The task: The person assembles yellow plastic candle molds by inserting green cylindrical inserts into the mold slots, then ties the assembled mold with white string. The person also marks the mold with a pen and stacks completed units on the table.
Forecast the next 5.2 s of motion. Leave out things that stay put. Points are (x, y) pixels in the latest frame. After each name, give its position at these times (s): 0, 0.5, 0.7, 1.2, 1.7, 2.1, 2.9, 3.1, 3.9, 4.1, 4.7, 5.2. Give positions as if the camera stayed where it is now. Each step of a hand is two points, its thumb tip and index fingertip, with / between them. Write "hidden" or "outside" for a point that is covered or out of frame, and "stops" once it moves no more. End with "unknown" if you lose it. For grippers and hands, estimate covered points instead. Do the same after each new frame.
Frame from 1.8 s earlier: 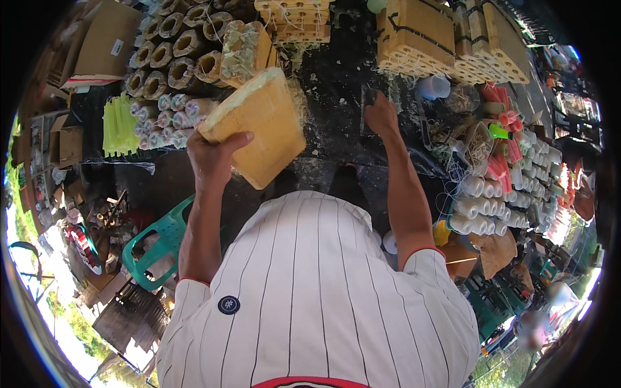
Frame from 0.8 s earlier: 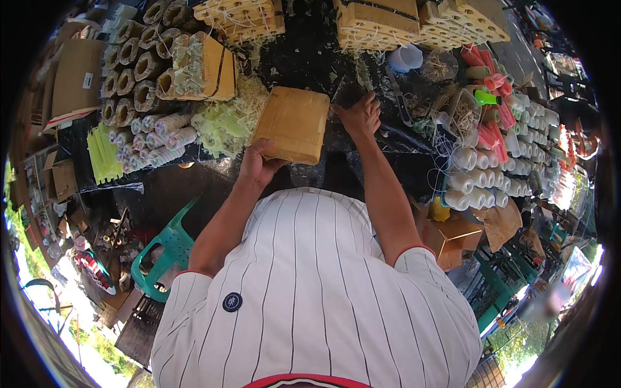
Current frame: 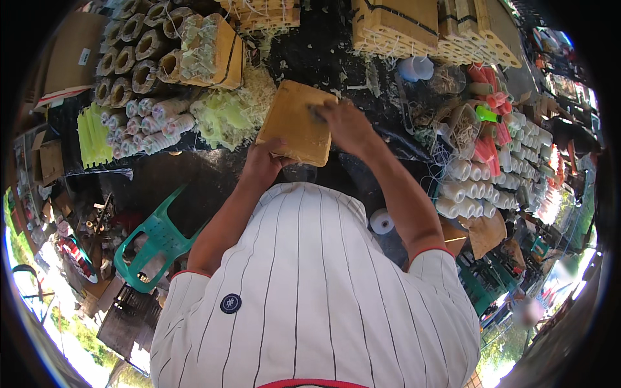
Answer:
yellow grooved mold half: (298, 122) (306, 108) (316, 104) (323, 86) (312, 101) (301, 109) (329, 95) (344, 82) (356, 78) stops
yellow grooved mold half: (297, 128) (307, 117) (323, 111) (327, 89) (314, 107) (304, 113) (330, 105) (345, 89) (359, 87) (355, 87) (353, 88) (333, 97)
flat metal scraper: (318, 113) (345, 99) (339, 124) (350, 98) (305, 121) (339, 109) (360, 105) (381, 114) (395, 131) (390, 132) (394, 129) hidden
left hand: (281, 140)/(283, 125) (279, 137)/(267, 103) (292, 114)/(314, 98) (298, 113)/(302, 83) (289, 112)/(281, 98) (288, 112)/(282, 105) (314, 86)/(300, 69) (337, 71)/(317, 48) (353, 63)/(340, 48) (348, 65)/(336, 49) (345, 70)/(336, 50) (325, 74)/(305, 52)
right hand: (332, 117)/(319, 101) (359, 119)/(346, 96) (345, 150)/(343, 115) (360, 125)/(357, 89) (317, 139)/(318, 113) (339, 130)/(342, 114) (366, 120)/(357, 100) (380, 123)/(381, 111) (392, 134)/(393, 130) (389, 135)/(389, 131) (393, 117)/(396, 111) (368, 97)/(365, 79)

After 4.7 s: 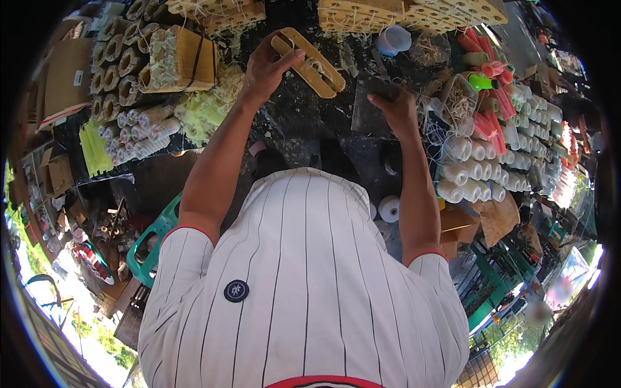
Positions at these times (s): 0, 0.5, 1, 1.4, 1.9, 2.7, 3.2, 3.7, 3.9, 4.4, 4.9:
yellow grooved mold half: (313, 59) (312, 57) (308, 59) (306, 58) (325, 54) (338, 81) (256, 112) (217, 123) (203, 125) (188, 133) (185, 136)
yellow grooved mold half: (303, 69) (288, 82) (283, 95) (288, 95) (278, 101) (254, 91) stops
flat metal scraper: (372, 107) hidden hidden hidden hidden hidden (357, 100) stops
pale green candle: hidden hidden (279, 75) (284, 72) (273, 80) (261, 74) stops
pale green candle: hidden hidden (284, 80) (287, 79) (277, 90) (257, 88) stops
pale green candle: hidden hidden (298, 86) (301, 85) (289, 98) hidden hidden (291, 89) stops
left hand: (300, 52)/(293, 35) (281, 60)/(265, 43) (269, 77)/(264, 64) (272, 71)/(270, 74) (245, 95)/(249, 95) (293, 116)/(308, 89) (243, 148)/(247, 119) (217, 170)/(214, 146) (211, 176)/(205, 151) (201, 182)/(190, 155) (198, 187)/(192, 165)
right hand: (370, 95)/(375, 89) (329, 76)/(329, 59) (326, 75)/(327, 62) (329, 72)/(329, 59) (346, 62)/(348, 53) (387, 42)/(369, 40) (293, 112)/(286, 93) (262, 117)/(252, 96) (250, 115)/(244, 96) (226, 112)/(218, 101) (219, 112)/(215, 103)

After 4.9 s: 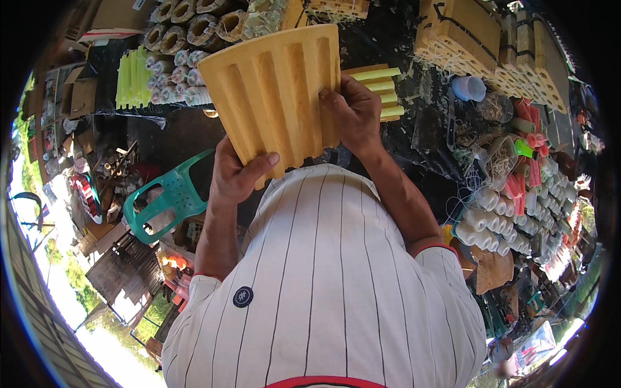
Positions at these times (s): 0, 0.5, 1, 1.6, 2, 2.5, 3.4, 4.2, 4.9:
yellow grooved mold half: (277, 99) (263, 97) (259, 89) (260, 96) (263, 92) (272, 93) (238, 82) (247, 78) (229, 83)
left hand: (273, 158)/(271, 133) (261, 150)/(255, 123) (259, 144)/(250, 119) (256, 147)/(250, 117) (259, 142)/(254, 116) (263, 144)/(258, 116) (242, 138)/(229, 112) (255, 147)/(238, 118) (232, 133)/(218, 103)
right hand: (324, 91)/(318, 80) (338, 79)/(334, 60) (310, 84)/(303, 61) (312, 88)/(301, 62) (314, 83)/(302, 65) (321, 75)/(321, 43) (300, 73)/(293, 55) (327, 56)/(319, 28) (273, 101)/(291, 56)

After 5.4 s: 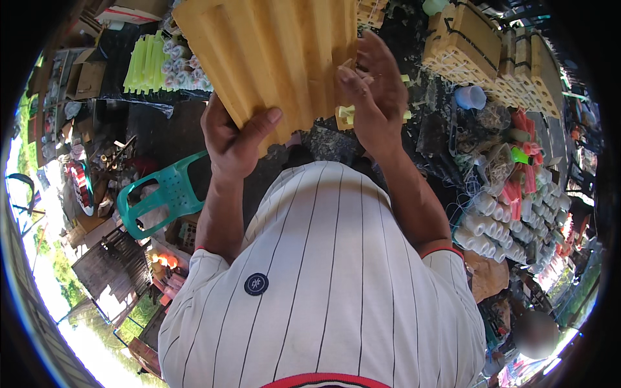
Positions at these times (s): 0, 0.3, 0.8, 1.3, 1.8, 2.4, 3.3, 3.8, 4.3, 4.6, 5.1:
yellow grooved mold half: (274, 61) (262, 59) (272, 54) (290, 58) (285, 51) (300, 38) (297, 40) (262, 14) (343, 56) (415, 102) (465, 77)
left hand: (274, 107)/(257, 81) (264, 100)/(251, 72) (235, 81)/(242, 55) (235, 81)/(247, 49) (245, 80)/(248, 49) (291, 97)/(280, 44) (299, 85)/(280, 39) (254, 69)/(235, 25) (314, 95)/(313, 55) (395, 118)/(398, 113) (451, 74)/(432, 65)
right hand: (337, 75)/(359, 40) (300, 113)/(311, 69) (304, 131)/(295, 108) (314, 134)/(307, 113) (313, 132)/(305, 104) (354, 91)/(346, 69) (345, 106)/(353, 70) (342, 109)/(356, 82) (405, 124)/(394, 100) (431, 133)/(422, 122) (482, 104)/(474, 110)

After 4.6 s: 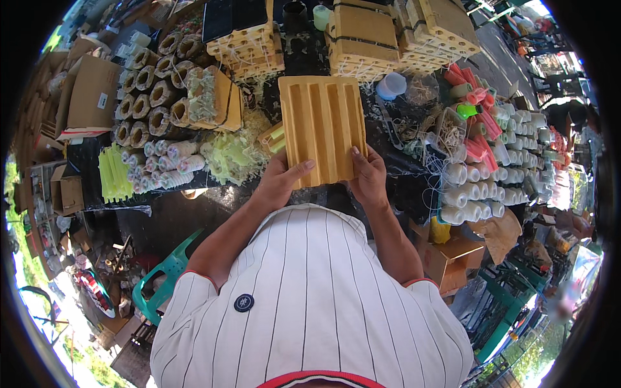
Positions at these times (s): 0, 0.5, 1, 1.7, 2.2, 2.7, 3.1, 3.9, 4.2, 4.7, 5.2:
yellow grooved mold half: (323, 130) (364, 77) (369, 30) stops
yellow grooved mold half: (274, 140) (274, 140) (274, 140) (294, 142) (299, 141) stops
pale green candle: (272, 140) (272, 140) (272, 140) (272, 140) (241, 136) (228, 157) (218, 175) (202, 173) (222, 168) stops
pale green candle: (300, 136) (300, 136) (300, 136) (300, 136) (300, 136) (300, 136) (300, 136) (252, 153) (267, 151) (268, 152) (278, 189)
pale green candle: (317, 147) (317, 147) (317, 147) (317, 147) (317, 147) (317, 147) (317, 147) (317, 147) (317, 147) (317, 147) (305, 154)
left hand: (307, 156)/(313, 148) (345, 85)/(330, 85) (349, 33)/(330, 35) (272, 147)/(268, 149) (266, 159)/(264, 153) (283, 159)/(274, 142) (285, 161)/(275, 141) (264, 159)/(256, 162) (278, 158)/(265, 155) (280, 160)/(270, 157) (286, 161)/(277, 159)
right hand: (354, 147)/(344, 141) (392, 92)/(390, 100) (393, 40)/(400, 44) (298, 155)/(298, 146) (273, 138)/(270, 137) (273, 147)/(277, 144) (272, 137)/(274, 134) (286, 163)/(282, 152) (290, 163)/(293, 159) (290, 162)/(292, 158) (289, 158)/(291, 153)

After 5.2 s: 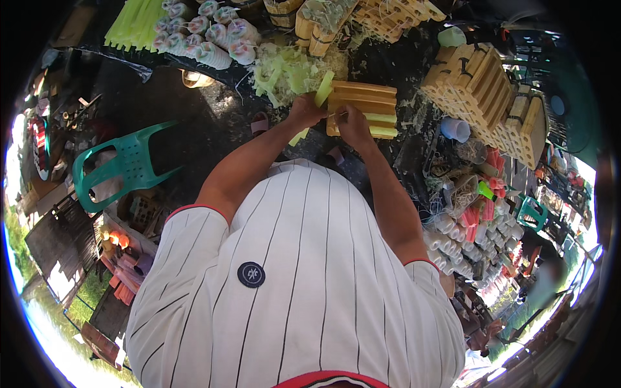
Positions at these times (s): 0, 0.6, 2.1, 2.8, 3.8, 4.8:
pale green candle: (323, 90) (325, 88) (368, 66) (403, 95) (372, 65) (348, 94)
pale green candle: (301, 134) (323, 98) (357, 105) (409, 121) (372, 71) (345, 98)
pale green candle: (376, 118) (366, 102) (407, 110) hidden (396, 103) (406, 101)
pale green candle: (380, 132) (388, 120) (418, 135) hidden (404, 127) (423, 121)
left hand: (329, 114)/(320, 106) (332, 106)/(324, 93) (386, 92)/(381, 92) (403, 123)/(404, 100) (361, 81)/(360, 66) (342, 111)/(343, 84)
right hand: (337, 114)/(340, 112) (394, 108)/(388, 102) (427, 114)/(440, 109) (433, 113)/(430, 105) (393, 112)/(411, 110) (388, 123)/(399, 117)

